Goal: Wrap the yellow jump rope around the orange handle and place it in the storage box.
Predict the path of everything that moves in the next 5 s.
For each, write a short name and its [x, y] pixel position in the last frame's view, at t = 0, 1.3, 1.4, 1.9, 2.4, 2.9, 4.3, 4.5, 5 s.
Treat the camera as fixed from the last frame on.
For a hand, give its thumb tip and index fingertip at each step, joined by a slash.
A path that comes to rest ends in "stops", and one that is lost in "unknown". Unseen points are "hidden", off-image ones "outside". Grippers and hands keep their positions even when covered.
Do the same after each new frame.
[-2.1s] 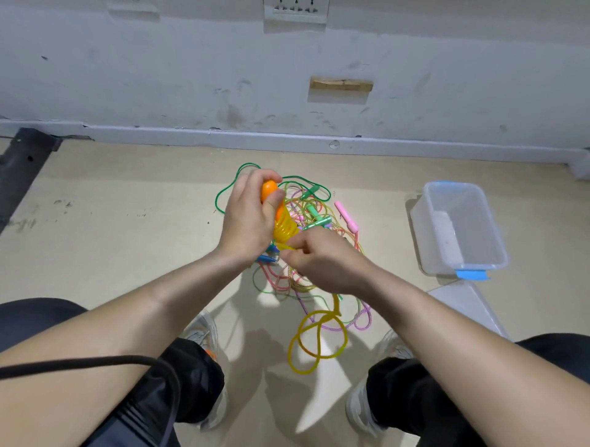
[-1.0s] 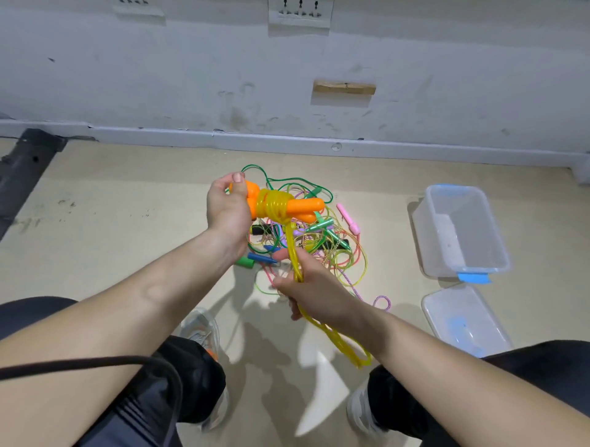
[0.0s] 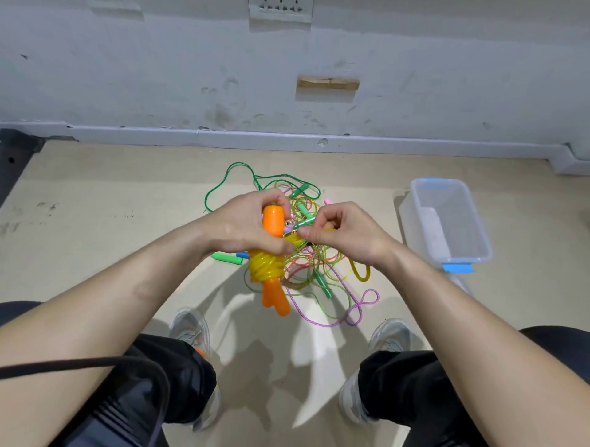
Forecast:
yellow jump rope with orange handles: [267, 264] [238, 242] [241, 240] [275, 265] [275, 233] [257, 205] [274, 234] [282, 238] [287, 259]
left hand: [294, 251]/[289, 219] [252, 221]/[237, 192] [254, 219]/[239, 190] [289, 247]/[288, 216] [292, 215]/[276, 190] [243, 173]/[227, 179] [285, 208]/[271, 194] [293, 212]/[281, 197] [302, 235]/[294, 213]
right hand: [296, 230]/[316, 238] [375, 233]/[369, 237] [370, 242]/[363, 247] [310, 225]/[289, 209] [310, 223]/[303, 243] [277, 254]/[267, 242] [310, 249]/[307, 246] [308, 239]/[306, 238] [302, 255]/[312, 251]

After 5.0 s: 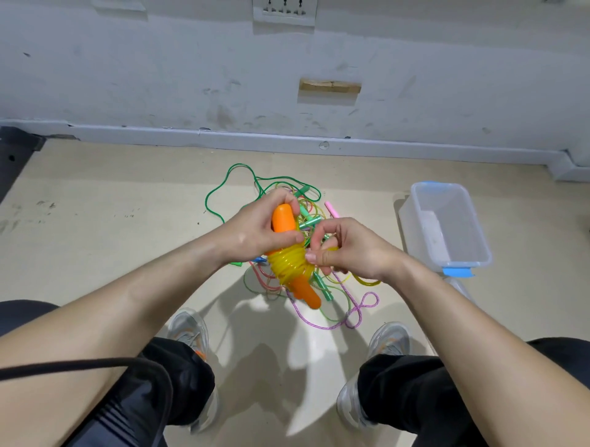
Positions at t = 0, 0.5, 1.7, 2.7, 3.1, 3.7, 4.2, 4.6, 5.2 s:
yellow jump rope with orange handles: [289, 261] [272, 257] [312, 247] [318, 252] [319, 255] [302, 259] [291, 240] [285, 247] [300, 266]
left hand: [304, 237]/[298, 215] [295, 236]/[289, 203] [312, 233]/[306, 201] [283, 208]/[300, 206] [288, 208]/[306, 208] [296, 235]/[299, 220] [280, 213]/[286, 197] [279, 210]/[280, 185] [289, 215]/[296, 189]
right hand: [305, 257]/[315, 253] [317, 252]/[286, 252] [331, 172]/[301, 189] [317, 202]/[305, 196] [307, 203]/[306, 209] [292, 225]/[303, 230] [292, 227]/[291, 228] [304, 228]/[302, 213] [282, 236]/[272, 253]

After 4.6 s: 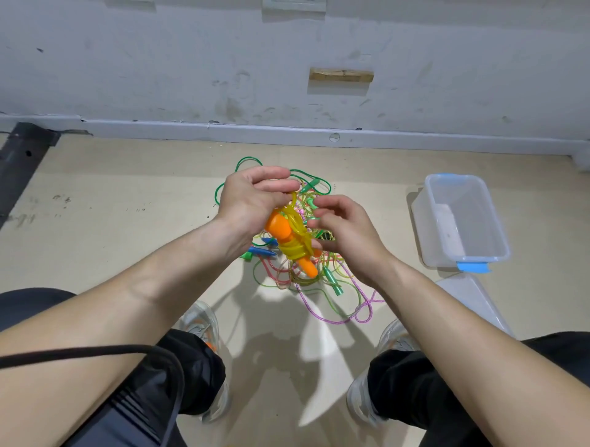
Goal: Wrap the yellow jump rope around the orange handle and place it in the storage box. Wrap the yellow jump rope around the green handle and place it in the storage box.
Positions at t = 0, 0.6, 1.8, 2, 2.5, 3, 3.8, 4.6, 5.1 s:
yellow jump rope with orange handles: [294, 240] [310, 259] [306, 251] [314, 252] [337, 254] [392, 243] [467, 224] [433, 241] [426, 233]
left hand: [288, 202]/[289, 176] [298, 207]/[305, 180] [263, 181]/[277, 168] [288, 182]/[292, 196] [332, 189]/[320, 207] [404, 183]/[406, 189] [474, 212]/[483, 208] [419, 218]/[421, 222] [352, 240]/[357, 248]
right hand: [314, 221]/[312, 205] [291, 228]/[281, 246] [316, 220]/[304, 225] [312, 227]/[307, 240] [328, 227]/[333, 203] [406, 230]/[404, 206] [482, 210]/[484, 193] [446, 222]/[439, 217] [401, 217]/[393, 219]

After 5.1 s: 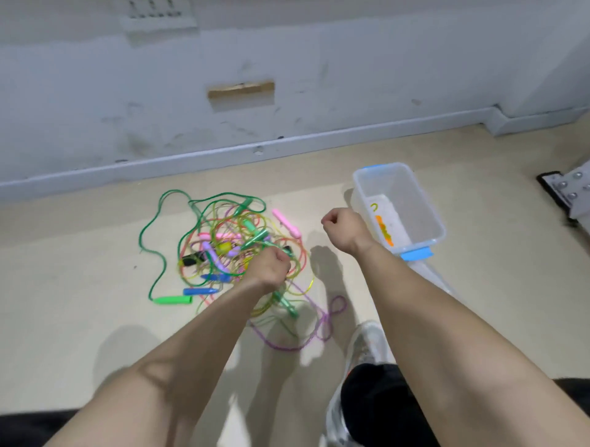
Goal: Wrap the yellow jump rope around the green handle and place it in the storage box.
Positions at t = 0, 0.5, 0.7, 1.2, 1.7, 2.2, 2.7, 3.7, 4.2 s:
yellow jump rope with green handles: [286, 304] [286, 304] [279, 298] [281, 283] [233, 264] [132, 287] [93, 240] [135, 230] [100, 228]
left hand: [282, 262]/[288, 270] [212, 312]/[215, 314] [222, 319]/[224, 322] [237, 307]/[239, 309] [223, 224]/[234, 247] [171, 236]/[180, 267] [129, 208]/[138, 207] [123, 164]/[141, 165] [81, 163]/[97, 163]
right hand: [329, 225]/[321, 228] [276, 291]/[274, 298] [279, 305]/[283, 301] [281, 290]/[279, 282] [232, 275]/[223, 272] [198, 287]/[199, 289] [237, 211]/[227, 225] [223, 253]/[225, 233] [223, 250]/[230, 260]

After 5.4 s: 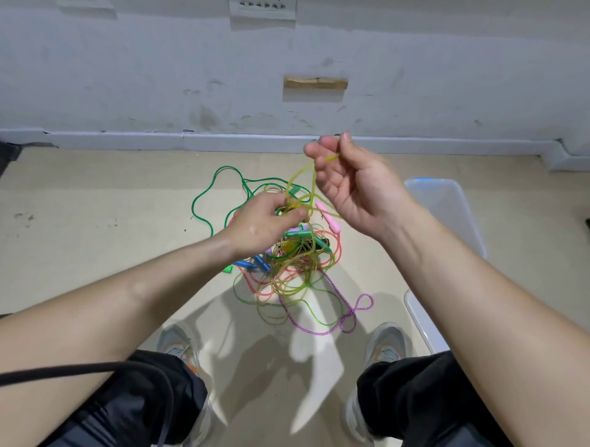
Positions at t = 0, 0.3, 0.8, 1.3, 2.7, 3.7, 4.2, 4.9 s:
yellow jump rope with green handles: [293, 205] [254, 214] [211, 203] [277, 231] [258, 241] [279, 201] [253, 240] [269, 238]
left hand: [308, 209]/[302, 221] [279, 166]/[286, 179] [230, 145]/[236, 150] [292, 211]/[301, 229] [286, 213]/[290, 220] [276, 150]/[288, 157] [262, 245]/[260, 228] [272, 202]/[277, 213]
right hand: [341, 134]/[323, 141] [338, 208]/[327, 201] [308, 238]/[309, 247] [348, 144]/[347, 141] [304, 178]/[300, 182] [301, 253]/[302, 266] [317, 197]/[309, 208] [322, 195]/[320, 206]

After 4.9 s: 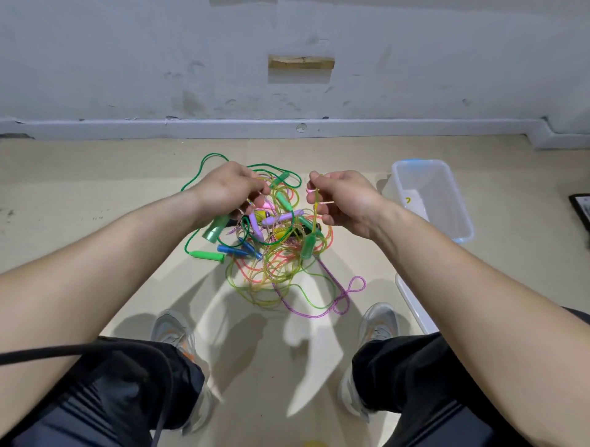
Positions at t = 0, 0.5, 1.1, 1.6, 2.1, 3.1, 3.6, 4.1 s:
yellow jump rope with green handles: [258, 221] [276, 236] [268, 242] [262, 233] [261, 227] [247, 204] [258, 191] [257, 189]
left hand: [260, 184]/[265, 196] [288, 195]/[306, 210] [299, 213]/[308, 224] [286, 202]/[301, 209] [283, 188]/[286, 195] [246, 164]/[251, 157] [246, 167]/[259, 161] [264, 186]/[256, 166]
right hand: [310, 176]/[308, 187] [314, 165]/[312, 174] [284, 183]/[298, 219] [299, 192]/[302, 191] [296, 171]/[306, 193] [259, 212]/[250, 195] [260, 230]/[251, 203] [251, 242]/[244, 225]

